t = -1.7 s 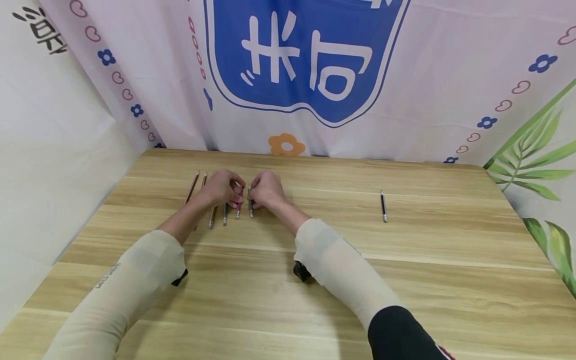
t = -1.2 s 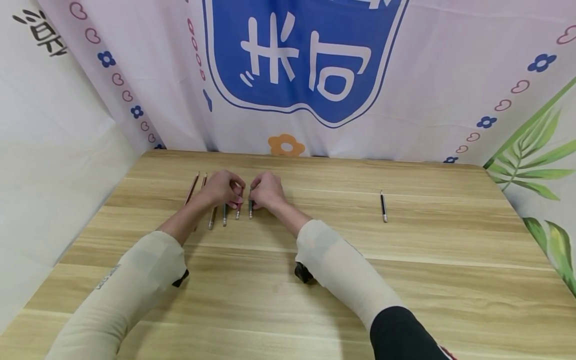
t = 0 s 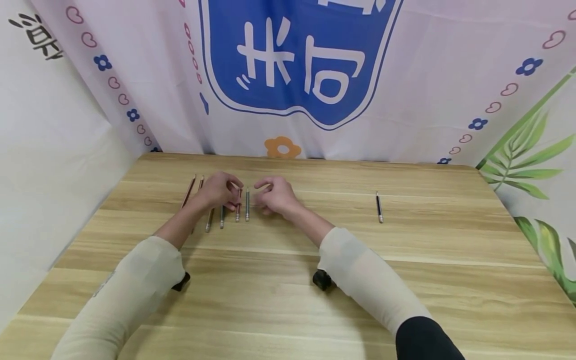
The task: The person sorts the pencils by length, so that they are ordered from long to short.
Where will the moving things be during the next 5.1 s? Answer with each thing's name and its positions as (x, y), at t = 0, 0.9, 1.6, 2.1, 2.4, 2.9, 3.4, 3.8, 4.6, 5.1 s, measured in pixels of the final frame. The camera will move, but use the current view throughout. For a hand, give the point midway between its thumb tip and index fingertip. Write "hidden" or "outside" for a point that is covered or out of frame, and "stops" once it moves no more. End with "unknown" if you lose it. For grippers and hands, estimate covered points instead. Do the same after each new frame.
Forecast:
left hand: (234, 194) (243, 192) (245, 196) stops
right hand: (247, 194) (276, 195) (302, 191) (324, 192) (338, 190) (357, 188) (368, 192) (368, 195) (365, 195) (364, 193)

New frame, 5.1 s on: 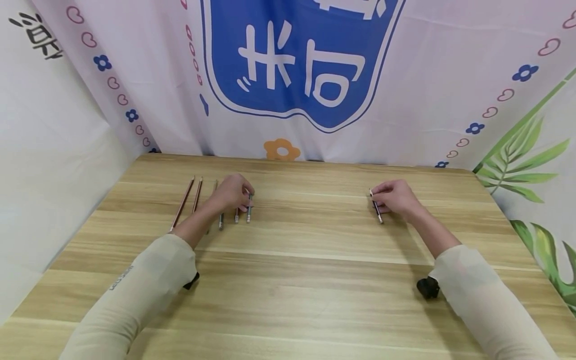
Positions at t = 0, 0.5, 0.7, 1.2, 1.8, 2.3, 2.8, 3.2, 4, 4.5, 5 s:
short dark navy pencil: (376, 206) (373, 205) (371, 205) (365, 206) (356, 206) (345, 206) (338, 207) (331, 205) (312, 205) (301, 204) (286, 203)
right hand: (363, 195) (361, 195) (360, 195) (354, 196) (345, 196) (334, 197) (326, 197) (320, 196) (302, 196) (290, 194) (275, 195)

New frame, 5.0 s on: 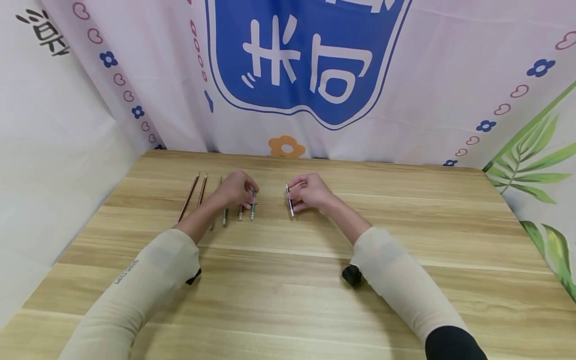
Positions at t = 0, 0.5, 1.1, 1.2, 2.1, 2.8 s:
short dark navy pencil: (290, 201) (280, 202) (272, 202) (272, 202) (263, 203) (263, 204)
right hand: (279, 193) (268, 193) (261, 194) (260, 194) (254, 195) (254, 196)

